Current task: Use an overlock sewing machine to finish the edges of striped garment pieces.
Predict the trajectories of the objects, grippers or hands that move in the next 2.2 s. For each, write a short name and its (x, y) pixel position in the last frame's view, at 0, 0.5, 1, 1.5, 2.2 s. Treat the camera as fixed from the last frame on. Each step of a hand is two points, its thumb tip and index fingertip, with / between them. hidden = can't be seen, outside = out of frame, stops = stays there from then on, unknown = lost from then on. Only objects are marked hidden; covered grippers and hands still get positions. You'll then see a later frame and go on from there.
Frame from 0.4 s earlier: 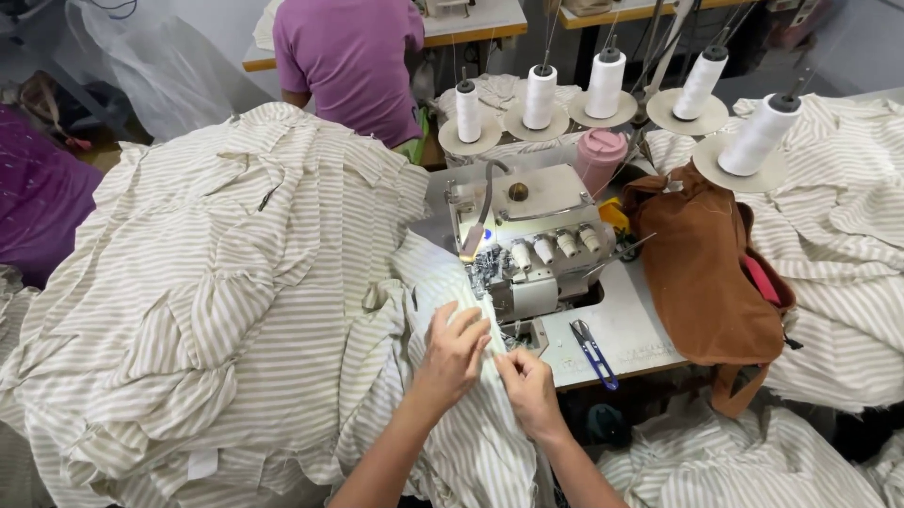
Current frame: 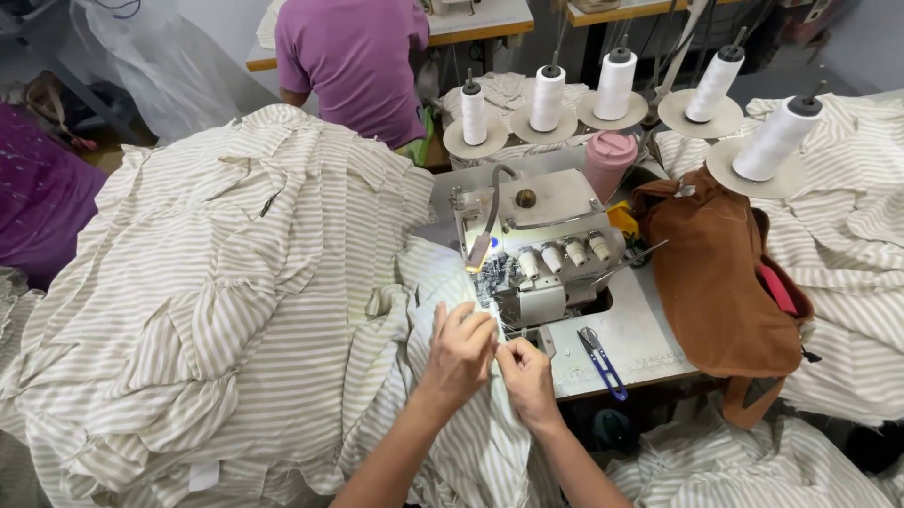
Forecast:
beige and white striped garment piece: (476, 406) (480, 413) (476, 415) (475, 405) (457, 395)
left hand: (490, 339)/(494, 323) (494, 347)/(495, 320) (488, 339)/(494, 315) (481, 341)/(485, 331) (397, 374)/(395, 375)
right hand: (498, 346)/(501, 367) (498, 357)/(503, 378) (499, 347)/(501, 364) (496, 353)/(504, 367) (504, 367)/(512, 389)

